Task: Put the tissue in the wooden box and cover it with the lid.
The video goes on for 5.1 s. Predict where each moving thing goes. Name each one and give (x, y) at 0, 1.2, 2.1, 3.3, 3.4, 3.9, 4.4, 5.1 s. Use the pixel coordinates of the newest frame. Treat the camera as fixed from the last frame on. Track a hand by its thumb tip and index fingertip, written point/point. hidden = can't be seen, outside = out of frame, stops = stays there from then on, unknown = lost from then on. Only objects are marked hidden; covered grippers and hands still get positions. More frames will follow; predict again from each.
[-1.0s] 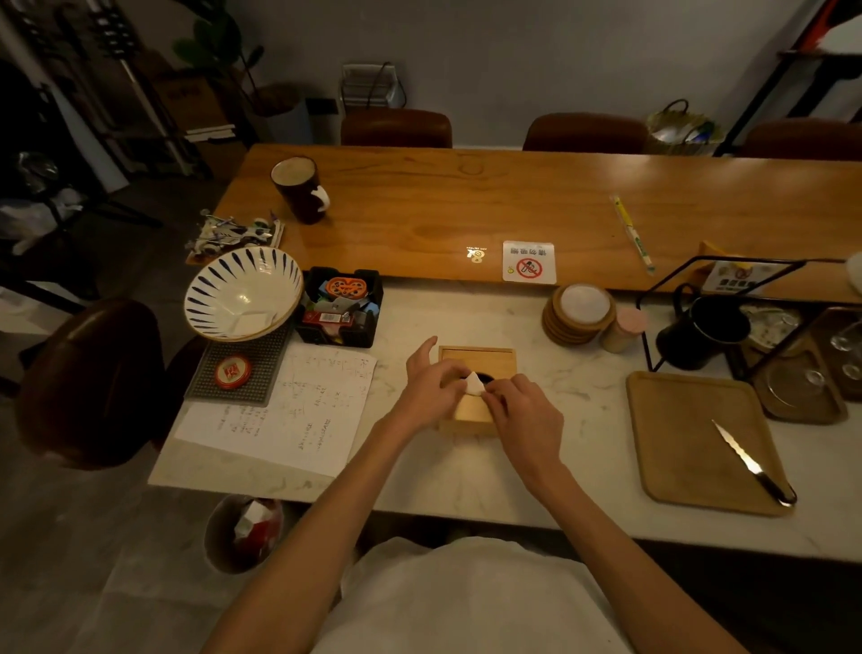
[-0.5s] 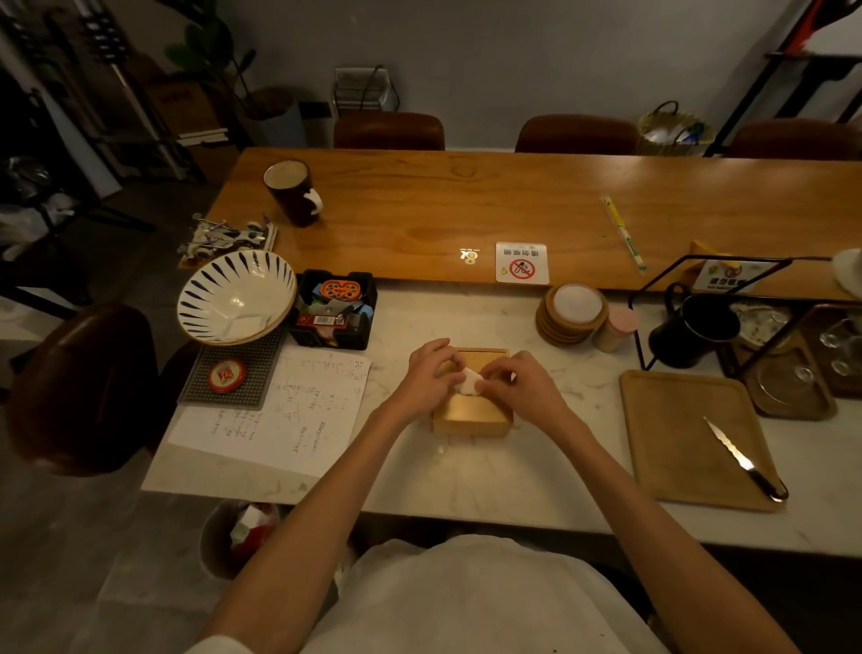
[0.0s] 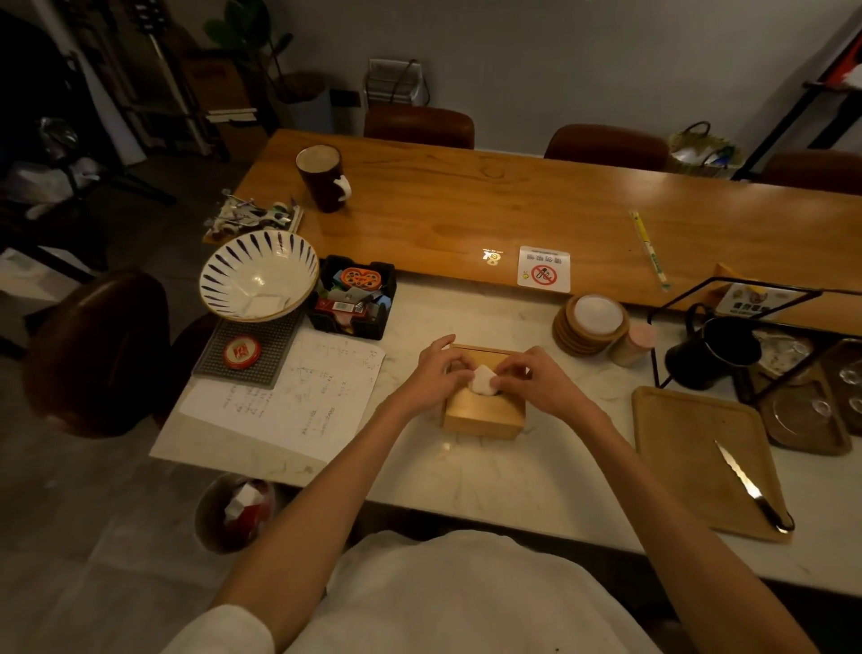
wooden tissue box with lid: (485, 395) (485, 395) (485, 395) (483, 392) (482, 389) (486, 334) (483, 303) (484, 303)
white tissue: (482, 380) (484, 376) (485, 377) (483, 382) (483, 382) (486, 325) (483, 294) (483, 292)
left hand: (472, 376)/(477, 372) (468, 376)/(471, 376) (473, 378)/(477, 376) (452, 359)/(470, 361) (450, 370)/(447, 358) (458, 326)/(451, 309) (457, 297)/(452, 281) (453, 298)/(447, 286)
right hand: (495, 381)/(494, 376) (500, 383)/(499, 376) (502, 386)/(501, 379) (536, 377)/(505, 372) (521, 382)/(509, 376) (504, 340)/(521, 324) (504, 310)/(514, 293) (510, 305)/(523, 303)

